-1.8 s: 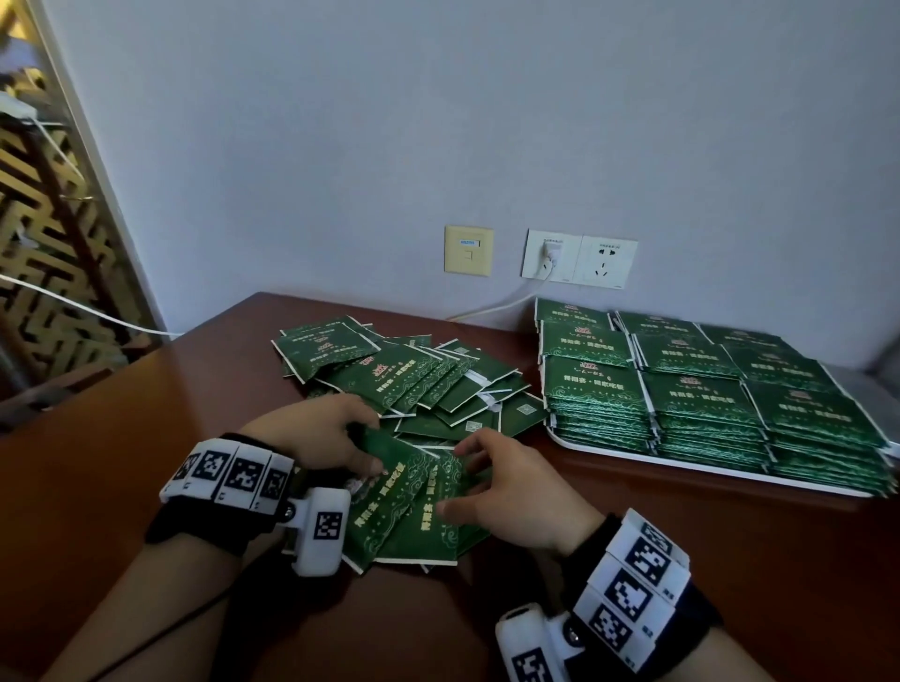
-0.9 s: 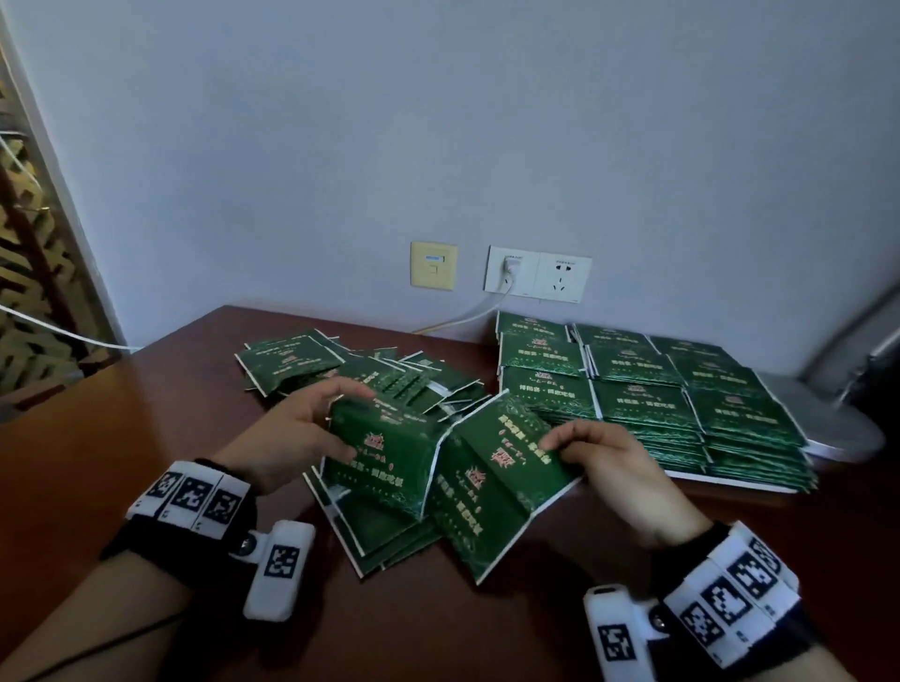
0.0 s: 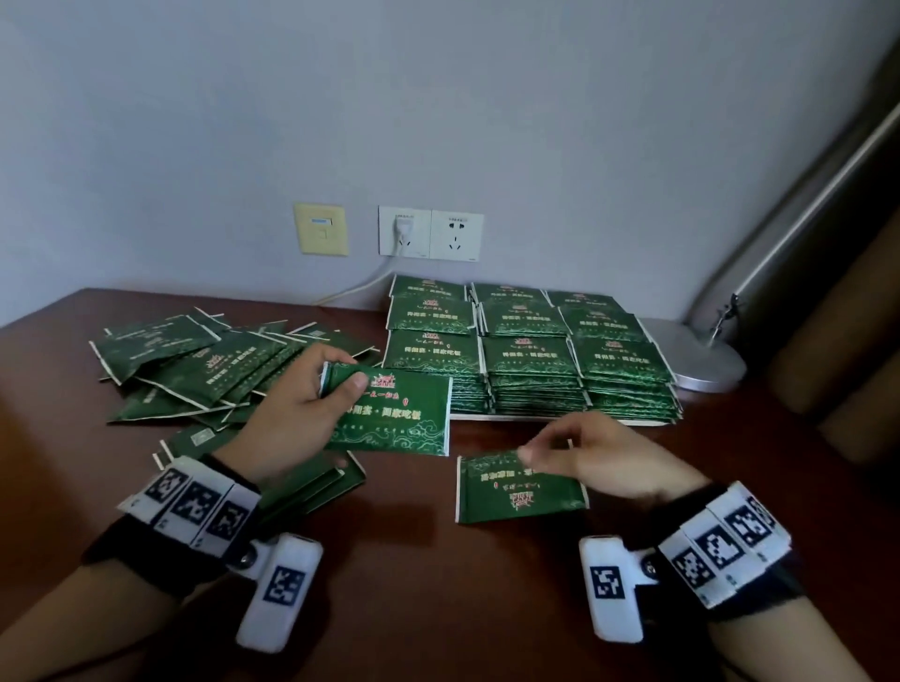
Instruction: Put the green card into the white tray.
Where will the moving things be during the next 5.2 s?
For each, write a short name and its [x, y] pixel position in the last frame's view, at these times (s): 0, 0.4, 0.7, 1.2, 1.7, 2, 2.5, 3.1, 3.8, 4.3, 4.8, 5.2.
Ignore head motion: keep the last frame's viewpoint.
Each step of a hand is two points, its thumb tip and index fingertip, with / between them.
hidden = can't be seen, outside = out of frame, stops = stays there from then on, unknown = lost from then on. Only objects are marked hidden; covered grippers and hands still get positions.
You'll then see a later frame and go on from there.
green card packet: [387, 411] [401, 439] [407, 443] [400, 431] [401, 421] [418, 411] [436, 264] [436, 304] stops
green card packet: [520, 487] [507, 492] [500, 500] [504, 459] [505, 495] [510, 487] [553, 289] [525, 310] stops
green card packet: hidden hidden hidden hidden hidden hidden hidden hidden hidden [282, 510] [302, 510] [365, 491]
left hand: [364, 376]/[362, 368] [373, 436]/[385, 384] [382, 439]/[397, 401] [372, 428]/[385, 393] [370, 421]/[384, 385] [386, 421]/[398, 379] [415, 261]/[418, 245] [431, 312]/[417, 293] [377, 324]/[360, 303] [237, 478]/[215, 419] [215, 478]/[201, 421] [221, 457]/[228, 426]
right hand: [517, 455]/[523, 460] [533, 553]/[515, 488] [540, 531]/[516, 489] [542, 501]/[519, 435] [527, 516]/[516, 441] [535, 517]/[534, 458] [577, 283]/[597, 259] [532, 317]/[545, 301] [477, 327]/[490, 301] [320, 488]/[334, 436] [332, 487]/[344, 459] [410, 458]/[405, 453]

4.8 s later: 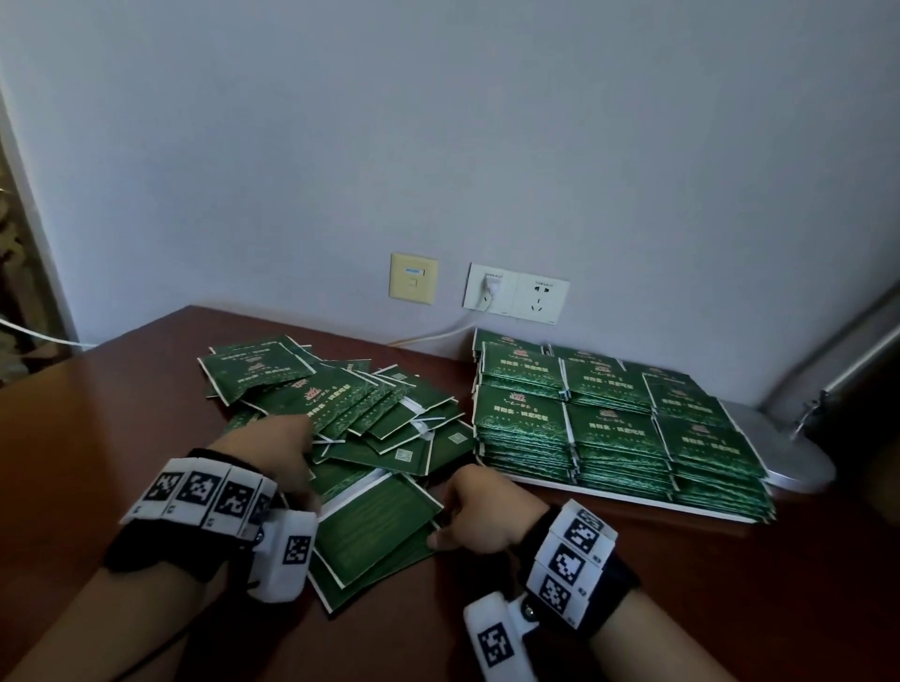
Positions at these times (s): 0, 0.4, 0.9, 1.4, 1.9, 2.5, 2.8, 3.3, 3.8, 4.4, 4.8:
green card packet: [366, 513] [363, 532] [422, 492] [418, 523] [429, 523] [449, 488] [518, 375] [523, 405] [539, 411] stops
green card packet: [394, 560] [465, 552] [521, 537] [551, 581] [537, 588] [571, 559] [623, 388] [615, 421] [622, 422] stops
left hand: [314, 513]/[302, 452] [320, 492]/[325, 460] [386, 446]/[399, 443] [400, 515]/[395, 495] [408, 543]/[403, 503] [424, 489]/[429, 477] [510, 379]/[498, 353] [510, 390]/[492, 376] [543, 425]/[512, 387] [356, 458]/[339, 428] [355, 443]/[351, 397]
right hand: [427, 542]/[435, 513] [509, 524]/[507, 519] [573, 529]/[560, 515] [566, 566]/[553, 521] [565, 626]/[483, 532] [529, 529]/[521, 516] [663, 391]/[663, 384] [652, 419]/[672, 407] [626, 457]/[640, 425] [455, 622]/[427, 547] [439, 620]/[402, 560]

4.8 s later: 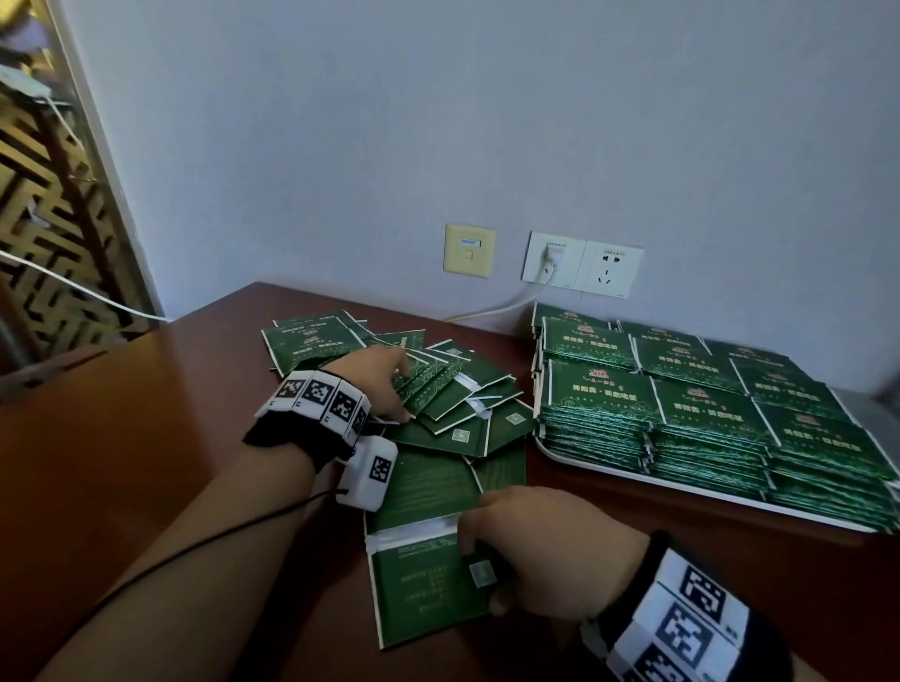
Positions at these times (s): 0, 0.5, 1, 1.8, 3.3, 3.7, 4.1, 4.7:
green card packet: [387, 377] [389, 372] [393, 380] [522, 499] [555, 555] [548, 537] [552, 507] [570, 452]
green card packet: [429, 548] [423, 549] [541, 547] [667, 595] [652, 618] [650, 595] [677, 539] [623, 528]
left hand: [410, 420]/[405, 373] [394, 408]/[394, 376] [380, 389]/[393, 383] [533, 494]/[495, 488] [535, 578]/[554, 485] [521, 538]/[563, 481] [518, 516]/[572, 432] [561, 450]/[573, 421]
right hand: [497, 609]/[458, 543] [515, 601]/[494, 578] [582, 510]/[543, 493] [683, 588]/[668, 542] [668, 613]/[640, 562] [672, 574]/[672, 547] [718, 527]/[722, 504] [678, 505]/[689, 490]

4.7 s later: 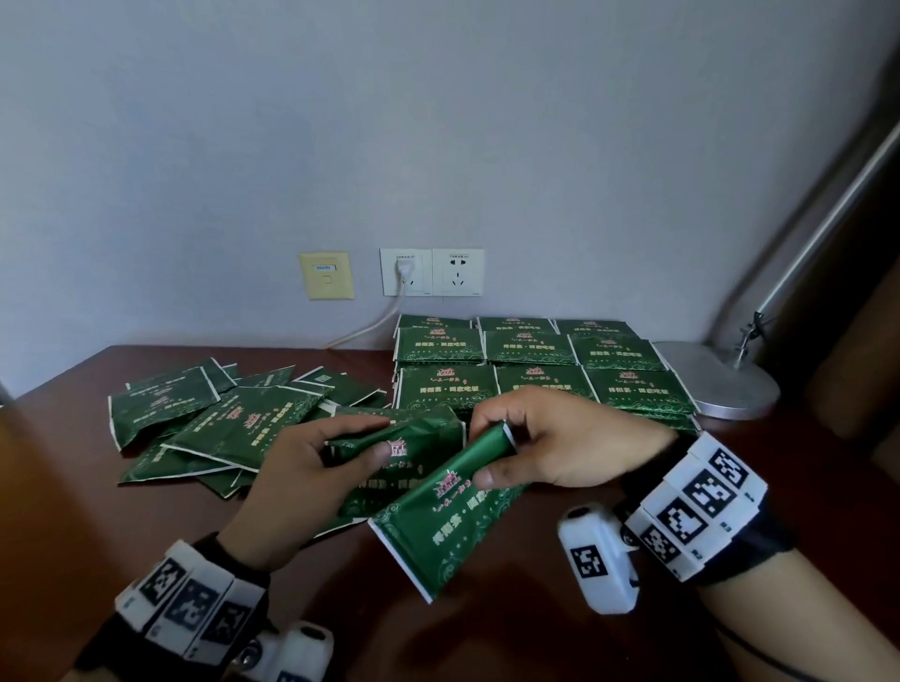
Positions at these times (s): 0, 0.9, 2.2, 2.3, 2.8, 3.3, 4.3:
green card packet: [398, 453] [467, 320] [593, 323] stops
green card packet: [450, 513] [611, 336] [612, 351] stops
green card packet: [246, 425] [246, 425] [246, 425] [246, 425] [246, 425] [233, 429] [263, 603]
green card packet: hidden hidden hidden hidden [353, 492] [332, 499] [400, 592]
left hand: [384, 454]/[391, 423] [444, 293]/[446, 319] [567, 310]/[576, 318] [559, 304]/[563, 308] [318, 398]/[307, 399] [267, 486]/[264, 431] [266, 576]/[292, 529]
right hand: [474, 480]/[483, 464] [630, 308]/[634, 316] [657, 346]/[673, 342] [661, 340]/[678, 335] [457, 430]/[467, 419] [352, 557]/[333, 511] [410, 609]/[346, 505]

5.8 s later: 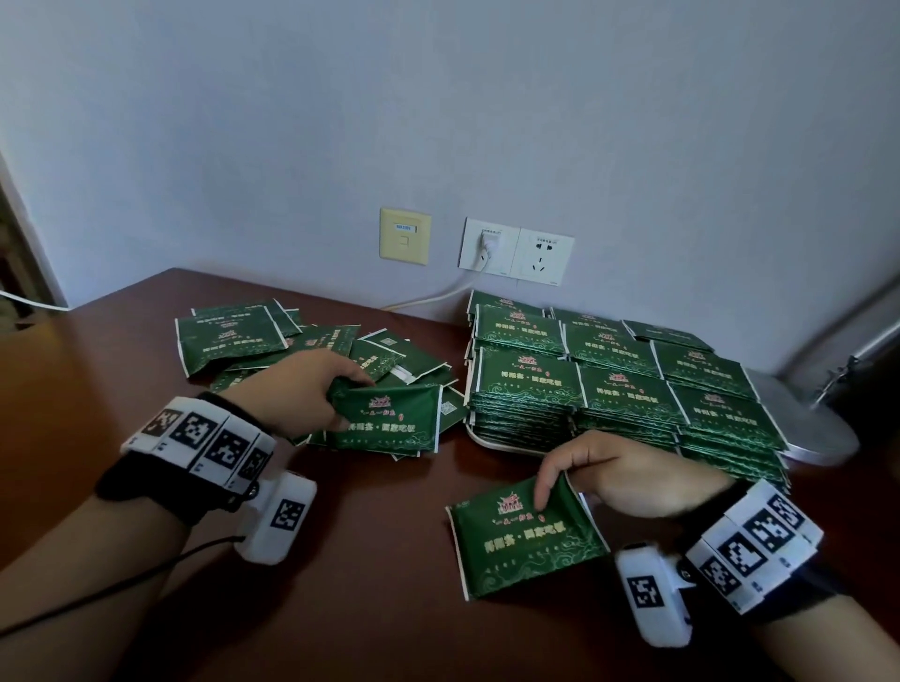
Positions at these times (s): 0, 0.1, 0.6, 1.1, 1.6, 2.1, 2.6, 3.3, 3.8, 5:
green card packet: [384, 419] [380, 418] [442, 375] [540, 333] [535, 367] [538, 368] [527, 366] stops
green card packet: [526, 534] [529, 537] [527, 452] [648, 352] [623, 385] [619, 385] [632, 391] stops
green card packet: hidden hidden hidden hidden hidden [362, 368] [351, 365] [324, 440] [315, 465] [303, 440]
green card packet: hidden hidden hidden hidden hidden hidden hidden [356, 484] [356, 516] [407, 489]
green card packet: hidden hidden hidden hidden hidden hidden hidden [268, 546] [288, 552] [288, 552]
left hand: [347, 424]/[373, 390] [344, 422]/[360, 405] [415, 377]/[420, 373] [504, 333]/[521, 291] [527, 362]/[494, 347] [522, 413]/[503, 363] [365, 398]/[349, 358] [310, 415]/[347, 412] [282, 440]/[305, 417] [263, 427]/[280, 397]
right hand: [569, 474]/[533, 495] [571, 479]/[532, 502] [563, 452]/[552, 401] [703, 358]/[707, 333] [656, 374]/[662, 367] [626, 428]/[641, 382] [502, 450]/[506, 414] [385, 489]/[389, 446] [369, 515]/[396, 469] [447, 470]/[408, 421]

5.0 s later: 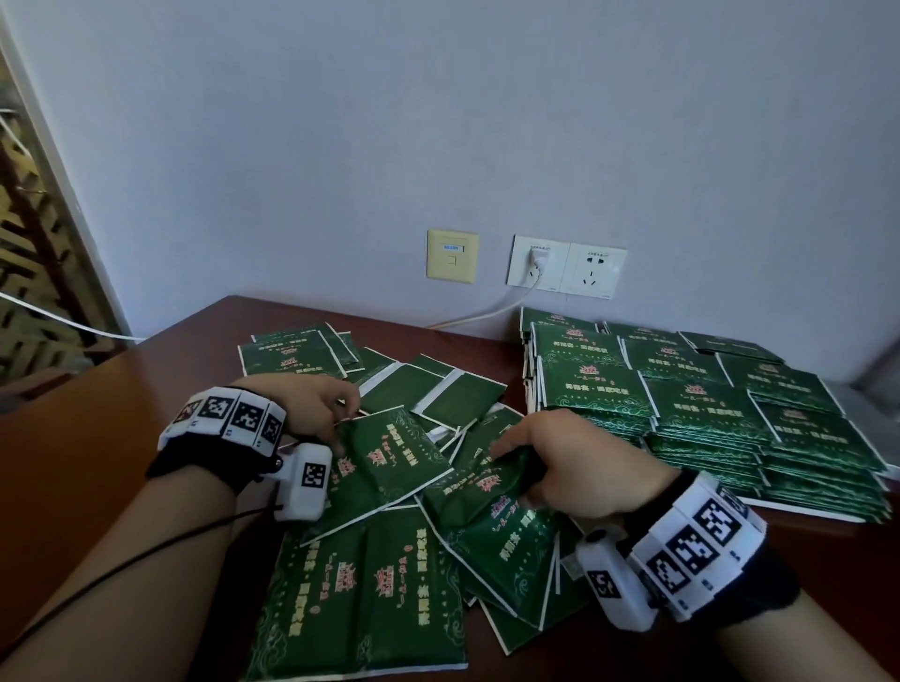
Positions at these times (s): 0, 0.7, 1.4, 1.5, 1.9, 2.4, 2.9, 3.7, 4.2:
green card packet: [373, 467] [397, 423] [479, 338] [528, 327] [801, 317] [777, 368] [784, 380] stops
green card packet: [489, 520] [511, 471] [716, 359] [812, 347] [867, 429] [800, 427] [818, 434] [829, 434] [829, 434]
green card packet: [359, 593] [359, 593] [359, 593] [359, 593] [359, 593] [359, 593] [359, 593] [359, 593] [346, 616]
left hand: [332, 453]/[347, 423] [364, 442]/[383, 422] [447, 363]/[455, 307] [493, 351]/[511, 295] [754, 300]/[752, 284] [764, 356]/[731, 335] [787, 347]/[760, 334] [466, 462]/[453, 448] [395, 539]/[382, 514]
right hand: [525, 498]/[479, 447] [523, 450]/[534, 436] [765, 360]/[772, 332] [861, 351]/[861, 336] outside [857, 432]/[882, 420] [880, 419]/outside [611, 522]/[612, 515] [533, 517]/[550, 462]

